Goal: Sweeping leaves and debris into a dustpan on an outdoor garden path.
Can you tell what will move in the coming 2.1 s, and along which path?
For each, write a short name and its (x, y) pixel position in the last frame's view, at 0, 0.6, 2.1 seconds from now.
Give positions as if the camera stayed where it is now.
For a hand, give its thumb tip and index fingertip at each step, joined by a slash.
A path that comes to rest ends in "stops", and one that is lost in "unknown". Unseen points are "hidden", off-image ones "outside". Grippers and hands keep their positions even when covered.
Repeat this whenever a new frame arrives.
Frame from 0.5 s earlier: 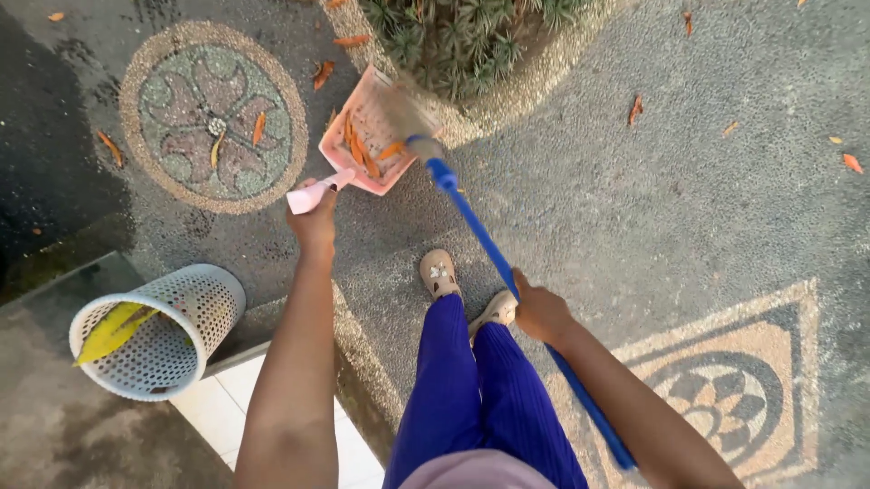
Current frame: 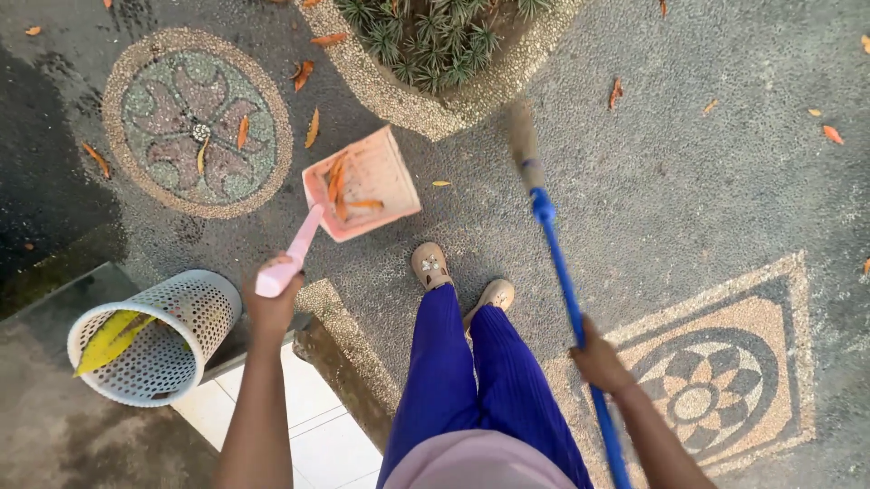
pink long-handled dustpan: (356, 190) (459, 197) (737, 50)
blue-handled broom: (560, 265) (622, 283) (755, 227)
left hand: (302, 276)/(291, 261) (391, 258)/(379, 247) (689, 56)/(684, 37)
right hand: (568, 354)/(578, 317) (639, 384)/(647, 353) (765, 283)/(758, 267)

